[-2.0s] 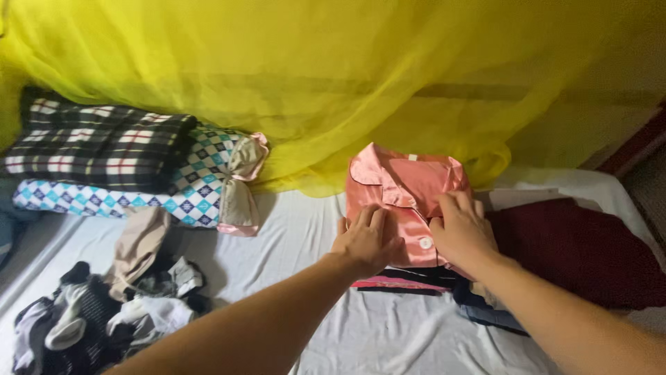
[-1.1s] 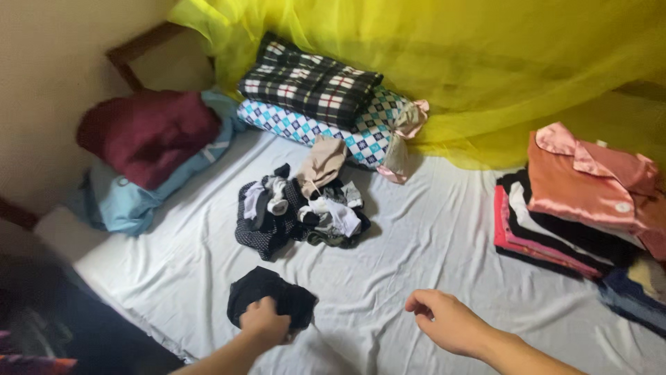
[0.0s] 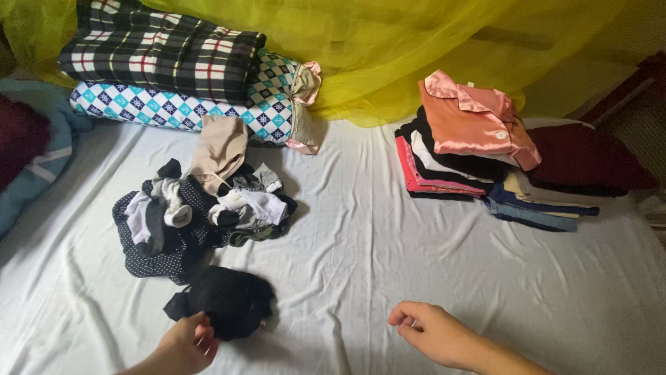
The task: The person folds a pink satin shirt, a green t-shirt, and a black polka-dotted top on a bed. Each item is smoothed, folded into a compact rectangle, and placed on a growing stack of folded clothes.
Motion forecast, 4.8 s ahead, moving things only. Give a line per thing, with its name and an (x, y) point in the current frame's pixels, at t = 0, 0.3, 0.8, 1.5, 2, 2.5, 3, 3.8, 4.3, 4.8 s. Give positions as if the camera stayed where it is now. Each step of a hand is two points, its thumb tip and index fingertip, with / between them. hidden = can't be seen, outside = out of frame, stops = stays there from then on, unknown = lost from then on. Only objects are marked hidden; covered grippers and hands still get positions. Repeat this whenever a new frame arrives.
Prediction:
olive green t-shirt: (253, 232) (253, 232) (253, 232) (256, 215) (271, 184) (330, 175) (451, 172) (540, 279) (548, 255) (612, 284)
black bra: (227, 302) (240, 295) (232, 292) stops
left hand: (204, 315)/(205, 320) (227, 285)/(224, 286) (247, 246)/(247, 242) (255, 217)/(252, 221) (272, 110)/(263, 110) (263, 134)/(269, 124) (295, 57)/(295, 74) (393, 134)/(398, 143) (542, 82)/(509, 90) outside/(606, 195)
right hand: (401, 329)/(395, 326) (380, 311)/(375, 308) (331, 272)/(326, 269) (355, 273)/(349, 271) (289, 192)/(288, 171) (430, 91)/(416, 82) (569, 85)/(555, 73) (498, 159)/(480, 175) (524, 160)/(519, 136) (573, 147)/(567, 147)

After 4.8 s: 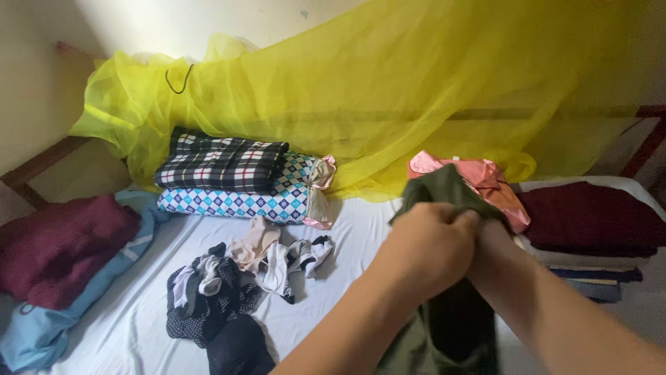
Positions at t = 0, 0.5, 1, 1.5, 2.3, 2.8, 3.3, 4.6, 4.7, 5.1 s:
olive green t-shirt: (450, 292) (444, 252) (423, 163) (371, 258) (447, 273) (395, 280) (410, 200) (401, 272) (381, 252) (365, 238)
left hand: (475, 218)/(463, 231) (363, 135)/(399, 183) (330, 238)/(332, 251) (392, 147)/(397, 163) (476, 197)/(489, 205) (426, 202)/(436, 204) (346, 246)/(355, 261) (377, 203)/(373, 203) (324, 213)/(318, 221) (293, 142)/(320, 161)
right hand: (458, 200)/(467, 199) (429, 191)/(412, 199) outside (423, 189)/(421, 193) (451, 176)/(424, 175) (401, 214)/(377, 223) (522, 65)/(511, 60) (396, 216)/(376, 224) (425, 191)/(408, 194) (466, 147)/(493, 133)

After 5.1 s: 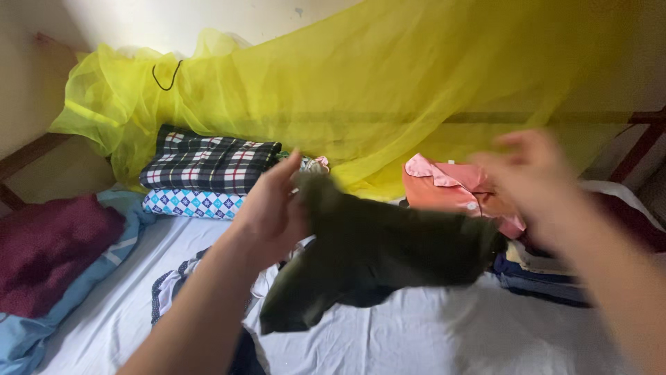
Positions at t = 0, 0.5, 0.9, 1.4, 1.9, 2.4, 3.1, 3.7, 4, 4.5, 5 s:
olive green t-shirt: (369, 250) (364, 252) (419, 244) (414, 248) (317, 267) (437, 230) (367, 236) (382, 179) (374, 237) (461, 232) (434, 316)
left hand: (298, 149)/(325, 170) (302, 181)/(274, 161) (295, 214)/(311, 198) (369, 170)/(383, 189) (382, 196)/(386, 209) (393, 139)/(376, 148) (420, 133)/(405, 130) (348, 29)/(367, 34) (255, 83)/(258, 77) (322, 129)/(326, 128) (336, 356)/(329, 352)
right hand: (474, 160)/(500, 146) (400, 177)/(402, 176) (522, 154)/(505, 136) (493, 172)/(493, 155) (405, 197)/(381, 191) (463, 121)/(445, 110) (438, 118)/(426, 105) (364, 291)/(395, 250) (471, 261)/(479, 256) (637, 214)/(630, 199) outside/(615, 362)

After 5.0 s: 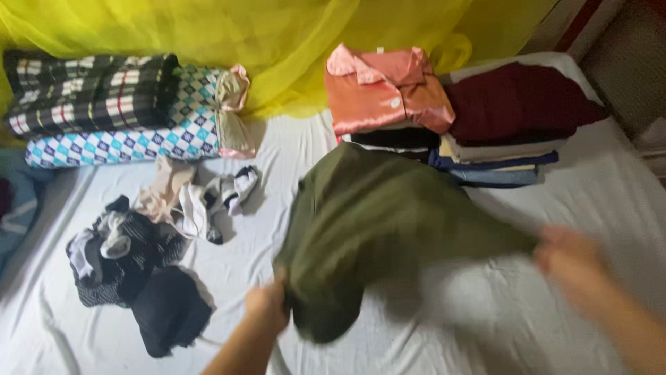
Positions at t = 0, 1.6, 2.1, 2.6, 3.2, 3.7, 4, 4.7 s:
olive green t-shirt: (380, 224) (394, 219) (405, 313) (398, 306) (403, 307) (405, 305) (392, 223) (387, 250)
left hand: (287, 281)/(281, 279) (242, 248)/(249, 280) (290, 329)/(285, 307) (292, 287)/(293, 269) (286, 273)/(286, 278) (298, 262)/(295, 274) (257, 171)/(259, 177) (271, 315)/(280, 295)
right hand: (542, 253)/(550, 232) (550, 280)/(551, 276) (534, 341)/(541, 332) (533, 343)/(541, 327) (478, 284)/(482, 265) (484, 259)/(489, 270) (520, 161)/(517, 172) (494, 283)/(509, 292)

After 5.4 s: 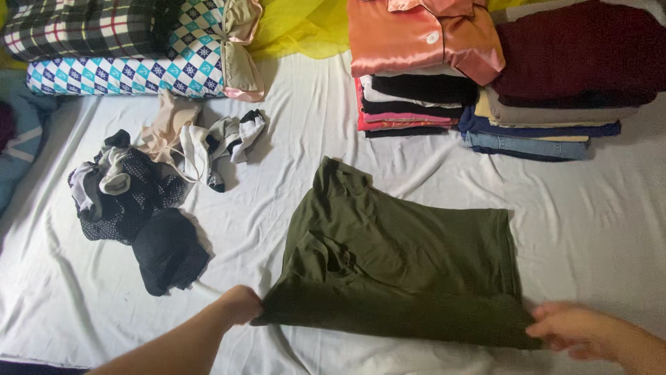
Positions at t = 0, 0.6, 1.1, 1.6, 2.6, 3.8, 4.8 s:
olive green t-shirt: (395, 266) (399, 270) (411, 281) (404, 277) (395, 273) (403, 294) (418, 293)
left hand: (258, 310)/(258, 313) (328, 187)/(328, 181) (369, 195)/(363, 201) (352, 182)/(343, 169) (334, 177)/(335, 170) (299, 241)/(293, 241) (309, 279)/(292, 265)
right hand: (535, 332)/(543, 324) (500, 237)/(498, 222) (505, 236)/(493, 211) (514, 230)/(509, 219) (502, 223)/(494, 220) (518, 287)/(519, 292) (521, 283)/(539, 290)

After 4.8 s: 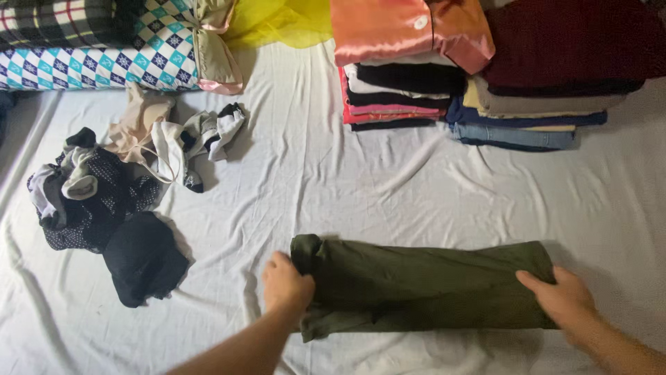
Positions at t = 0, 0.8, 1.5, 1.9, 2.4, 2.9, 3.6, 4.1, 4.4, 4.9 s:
olive green t-shirt: (416, 286) (370, 280) (371, 285) (386, 286) (365, 280) (365, 281) (343, 212) (388, 244) (395, 251) (393, 273)
left hand: (303, 276)/(285, 262) (406, 296)/(420, 266) (385, 340)/(415, 326) (395, 305)/(400, 284) (354, 251)/(357, 261) (330, 272)/(315, 262) (295, 206)/(343, 210) (345, 255)/(348, 262) (349, 279)/(337, 264) (342, 270)/(331, 259)
right hand: (519, 273)/(536, 280) (451, 274)/(469, 242) (464, 234)/(459, 230) (454, 276)/(461, 277) (358, 282)/(362, 270) (396, 283)/(415, 274) (346, 275)/(338, 255) (413, 262)/(429, 246) (427, 284)/(443, 274) (436, 276)/(442, 264)

